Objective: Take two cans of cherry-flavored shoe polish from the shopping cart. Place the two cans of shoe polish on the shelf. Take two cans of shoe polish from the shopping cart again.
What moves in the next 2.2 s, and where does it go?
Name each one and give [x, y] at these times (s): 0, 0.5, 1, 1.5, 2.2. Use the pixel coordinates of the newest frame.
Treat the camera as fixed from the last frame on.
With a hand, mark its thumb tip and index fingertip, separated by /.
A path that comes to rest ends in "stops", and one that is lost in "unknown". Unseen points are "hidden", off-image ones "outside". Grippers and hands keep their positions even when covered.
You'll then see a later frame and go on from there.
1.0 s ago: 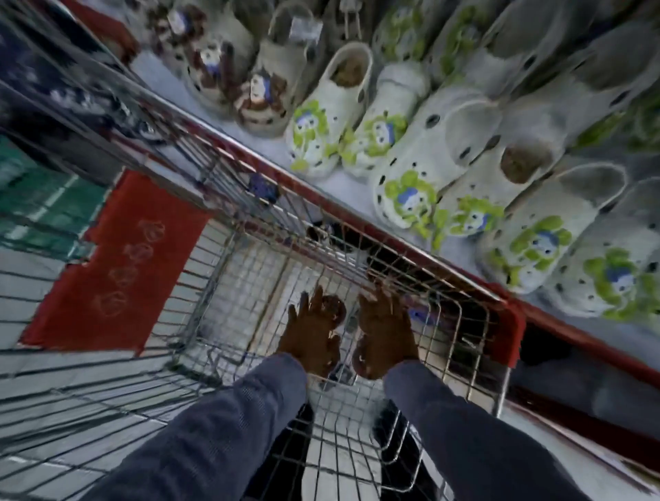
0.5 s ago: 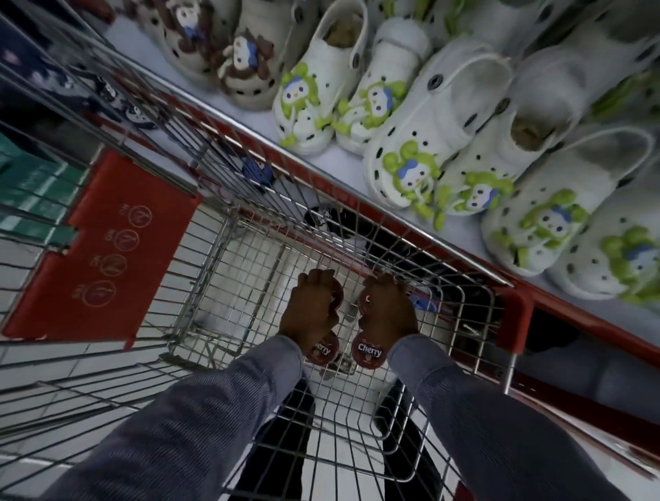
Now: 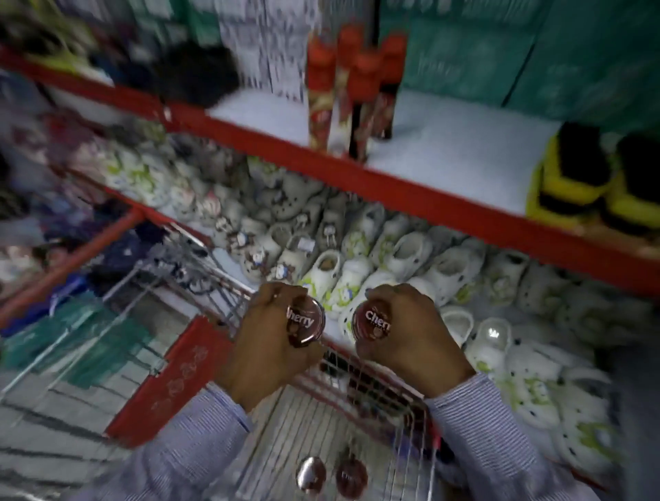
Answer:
round Cherry shoe polish tin: [302, 320] [392, 144] [431, 132] [428, 140] [427, 137]
round Cherry shoe polish tin: [373, 320] [466, 163] [465, 148] [472, 154] [482, 150]
left hand: [321, 349]/[309, 300] [424, 172]/[417, 83] [448, 139]/[441, 94] [453, 140]/[449, 92] [333, 421]/[336, 390]
right hand: [356, 352]/[364, 298] [450, 170]/[496, 89] [461, 145]/[494, 114] [479, 146]/[516, 92] [372, 433]/[370, 389]

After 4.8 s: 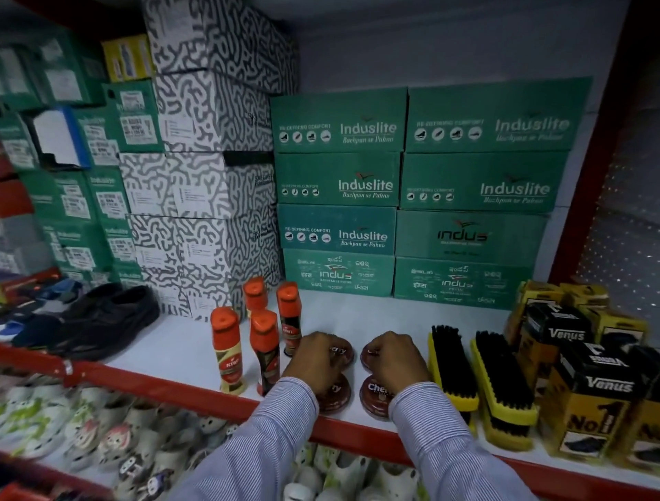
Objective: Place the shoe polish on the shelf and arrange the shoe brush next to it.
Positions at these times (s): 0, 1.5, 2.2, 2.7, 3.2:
left hand: [344, 356]/[353, 350] [341, 402]/[344, 382] [436, 386]/[438, 342] [458, 389]/[482, 360] [569, 391]/[611, 336]
right hand: [372, 359]/[365, 363] [371, 409]/[364, 396] [482, 381]/[470, 339] [526, 393]/[496, 346] outside/[648, 359]

